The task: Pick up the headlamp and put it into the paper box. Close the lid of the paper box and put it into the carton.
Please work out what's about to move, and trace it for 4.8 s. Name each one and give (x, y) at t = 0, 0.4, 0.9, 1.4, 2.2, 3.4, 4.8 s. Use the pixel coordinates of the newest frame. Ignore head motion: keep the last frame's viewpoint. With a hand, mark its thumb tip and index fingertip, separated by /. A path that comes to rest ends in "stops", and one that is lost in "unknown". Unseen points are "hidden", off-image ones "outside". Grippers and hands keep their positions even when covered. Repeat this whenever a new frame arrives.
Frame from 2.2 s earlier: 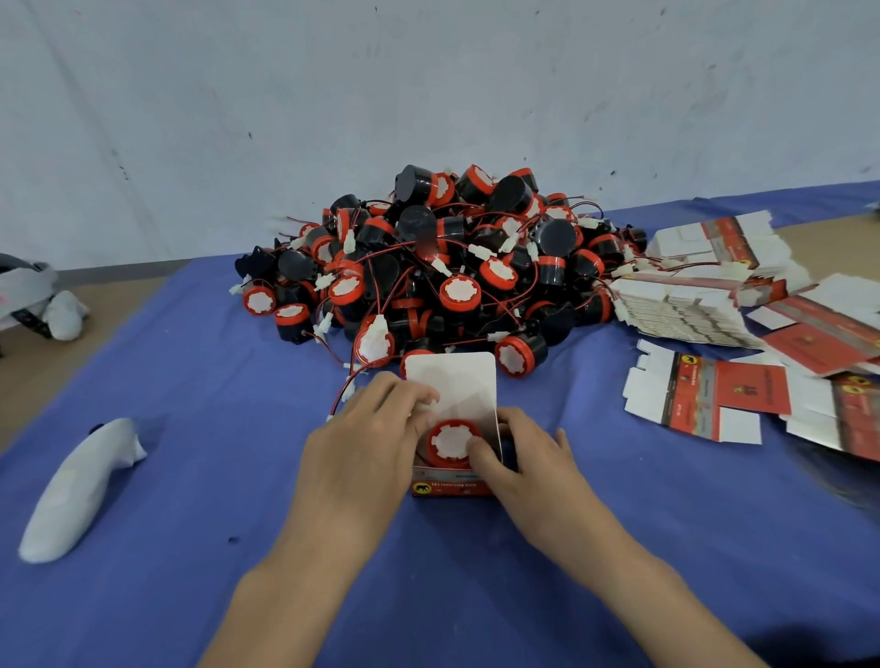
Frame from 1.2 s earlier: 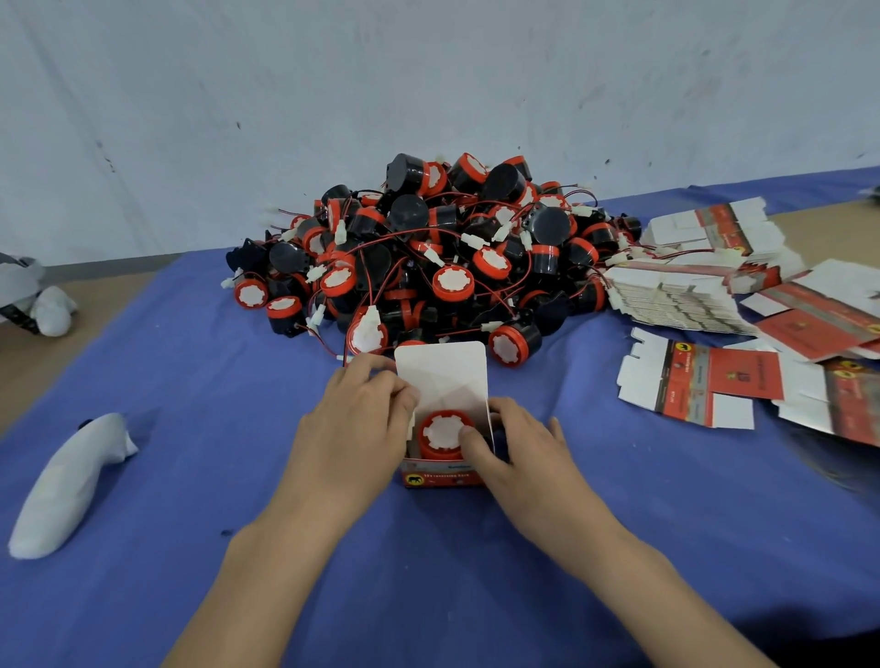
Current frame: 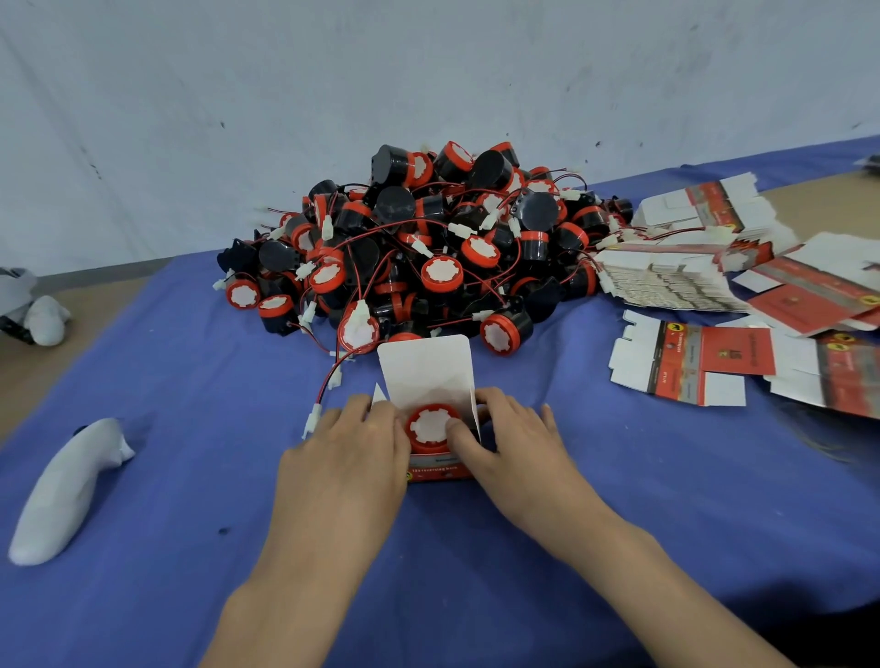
red and white paper box: (433, 434) (433, 434) (428, 436) (428, 436) (442, 441) (444, 403) (462, 422)
red and black round headlamp: (432, 427) (431, 427) (428, 429) (428, 429) (441, 431) (452, 429) hidden
left hand: (383, 418)/(387, 427) (383, 426)/(390, 437) (399, 436)/(379, 465) (347, 393)/(372, 393) (401, 411)/(420, 432) (417, 392)/(433, 359) (436, 394)/(444, 400)
right hand: (449, 414)/(453, 405) (449, 415)/(450, 405) (446, 417)/(448, 409) (446, 412)/(448, 403) (482, 404)/(460, 428) (469, 381)/(448, 355) (483, 388)/(461, 380)

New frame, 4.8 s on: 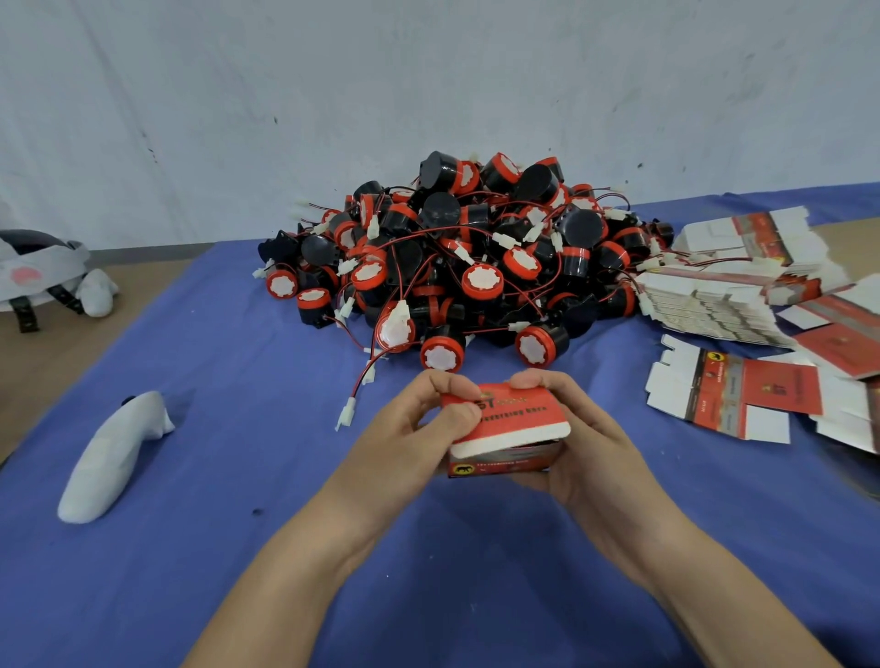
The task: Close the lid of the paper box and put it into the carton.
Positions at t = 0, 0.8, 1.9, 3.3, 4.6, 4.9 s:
left hand: (481, 399)/(490, 406) (498, 412)/(507, 391) (492, 396)/(498, 380) (507, 404)/(522, 406) (496, 388)/(507, 400) (502, 401)/(513, 406)
right hand: (528, 398)/(508, 389) (517, 404)/(506, 366) (534, 390)/(502, 386) (548, 378)/(507, 413) (530, 388)/(500, 406) (533, 382)/(517, 418)

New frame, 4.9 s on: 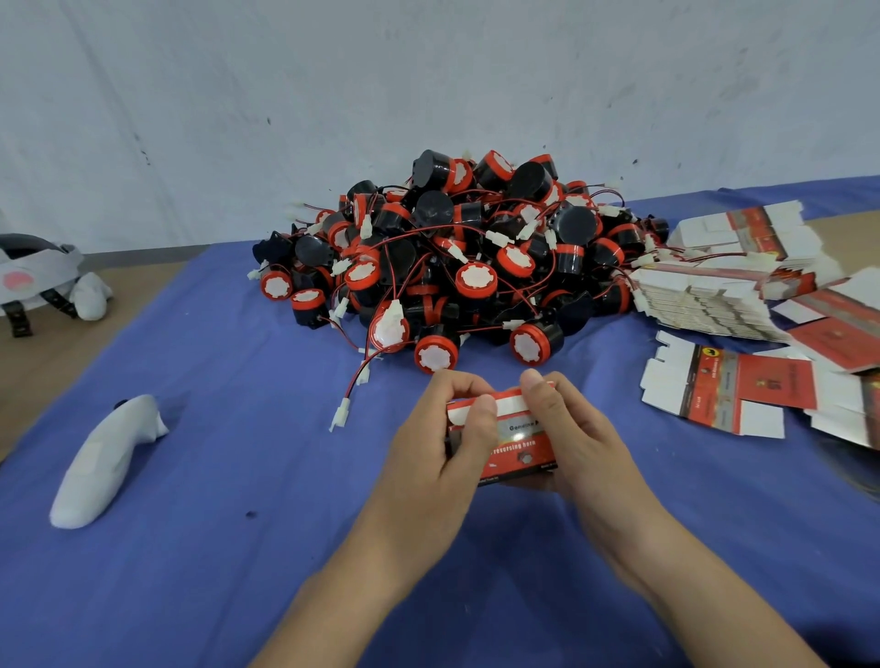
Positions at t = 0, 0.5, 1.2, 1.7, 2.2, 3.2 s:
red and white paper box: (503, 435) (499, 438) (502, 432) (504, 437) (502, 438) (495, 452)
left hand: (493, 399)/(504, 404) (486, 403)/(493, 389) (481, 399)/(497, 381) (488, 392)/(508, 387) (486, 388)/(508, 392) (476, 390)/(495, 408)
right hand: (525, 380)/(510, 416) (524, 384)/(482, 395) (521, 392)/(473, 390) (523, 396)/(473, 399) (519, 394)/(473, 400) (499, 403)/(445, 410)

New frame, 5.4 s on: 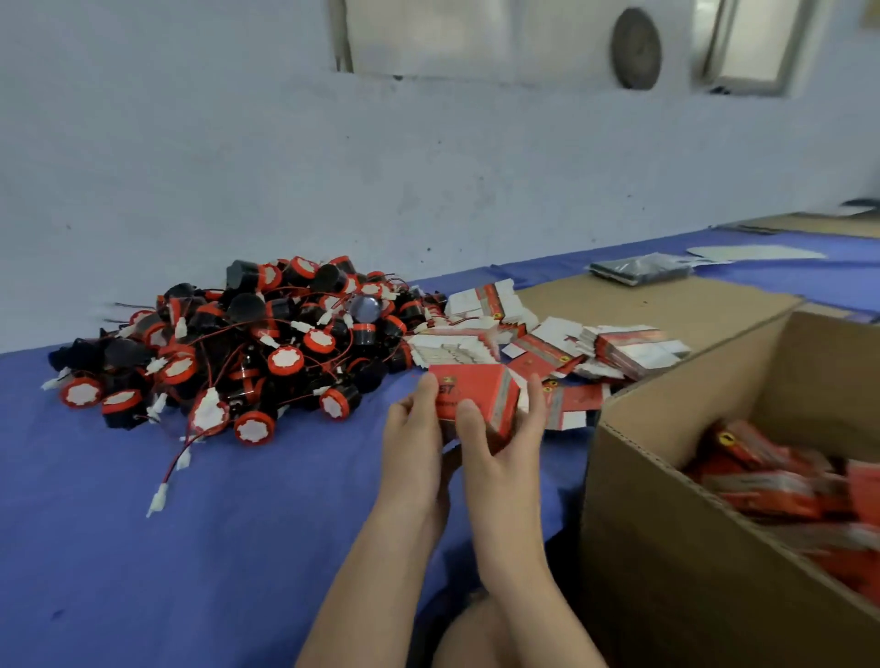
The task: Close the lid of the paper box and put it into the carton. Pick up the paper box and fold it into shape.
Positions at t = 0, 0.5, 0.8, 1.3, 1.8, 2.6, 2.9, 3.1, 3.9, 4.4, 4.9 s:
red and white paper box: (474, 401) outside hidden hidden hidden hidden hidden hidden hidden hidden hidden
red and white folding paper box: (463, 407) (463, 407) (463, 407) (463, 407) (461, 402) (381, 405) (350, 427) (347, 430) (327, 429) (312, 442) (284, 452)

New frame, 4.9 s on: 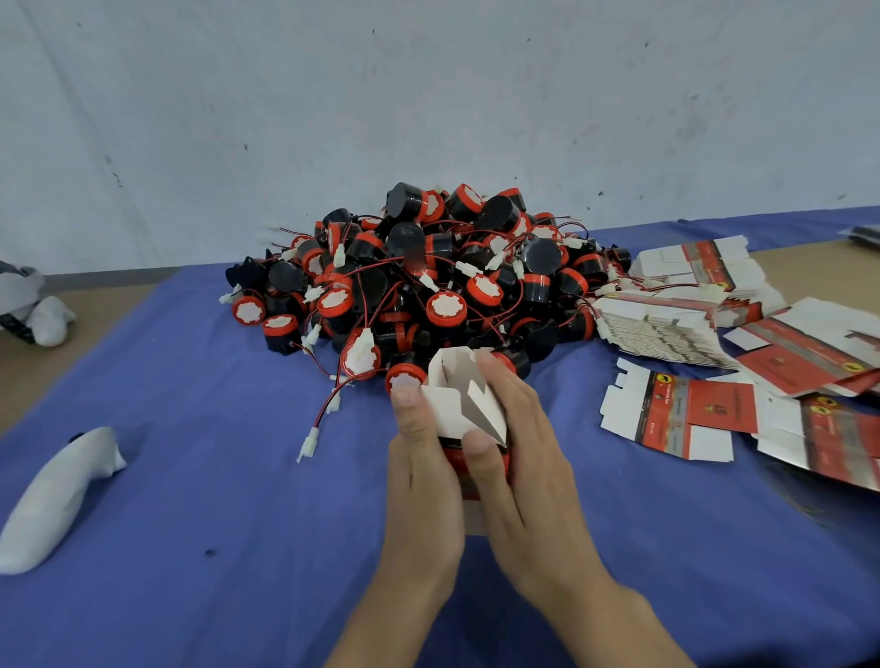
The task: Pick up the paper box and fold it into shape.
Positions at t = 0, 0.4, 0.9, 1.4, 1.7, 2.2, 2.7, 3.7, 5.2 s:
red and white folding paper box: (469, 441) (474, 441) (492, 440) (483, 459) (472, 471) (474, 463) (475, 466) (504, 459) (491, 417)
left hand: (411, 389)/(503, 384) (421, 398)/(508, 392) (475, 388)/(501, 360) (470, 430)/(480, 392) (443, 438)/(467, 417) (443, 411)/(474, 390) (449, 407)/(474, 398) (481, 398)/(527, 416) (469, 387)/(506, 377)
right hand: (475, 422)/(478, 349) (496, 416)/(475, 384) (519, 408)/(483, 414) (475, 449)/(487, 364) (460, 456)/(460, 390) (468, 454)/(496, 363) (461, 449)/(460, 374) (499, 439)/(489, 415) (525, 410)/(509, 360)

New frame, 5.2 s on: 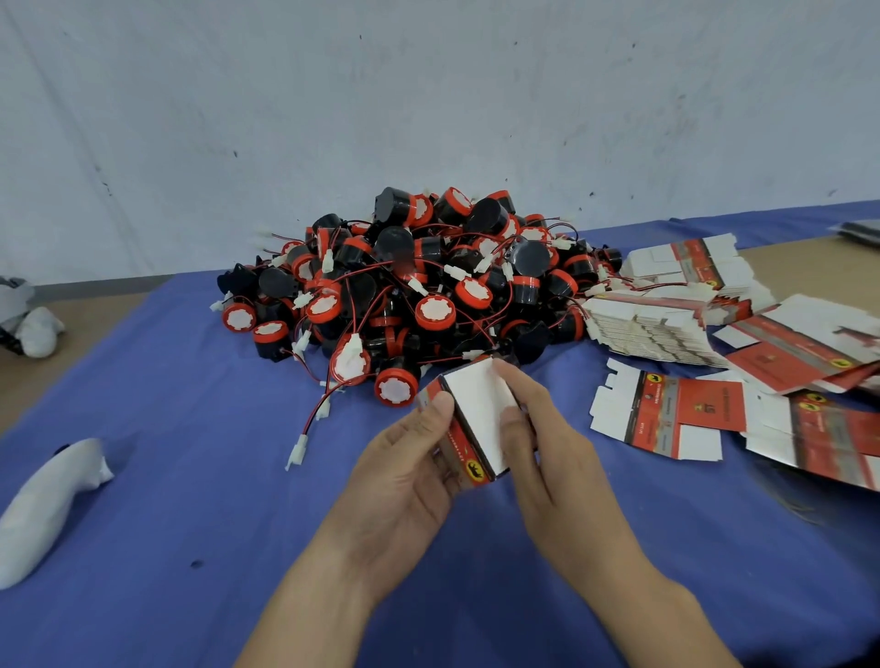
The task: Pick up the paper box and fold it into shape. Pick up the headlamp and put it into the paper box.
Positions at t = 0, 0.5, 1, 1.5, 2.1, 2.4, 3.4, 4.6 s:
red and white folding paper box: (473, 421) (455, 419) (471, 429) (540, 430) (516, 439) (495, 441) (456, 443) (456, 443)
red and black round headlamp with wire: (351, 359) (351, 359) (351, 359) (351, 359) (357, 361) (330, 350) (469, 439) (516, 438)
left hand: (451, 392)/(490, 381) (472, 453)/(489, 445) (515, 476)/(539, 441) (402, 409)/(404, 386) (413, 389)/(378, 372) (308, 348)/(331, 359) (500, 470)/(467, 384) (519, 485)/(486, 413)
right hand: (508, 414)/(491, 364) (509, 454)/(492, 377) (502, 423)/(492, 383) (571, 399)/(563, 387) (547, 432)/(555, 377) (522, 438)/(535, 377) (460, 423)/(448, 393) (494, 420)/(492, 378)

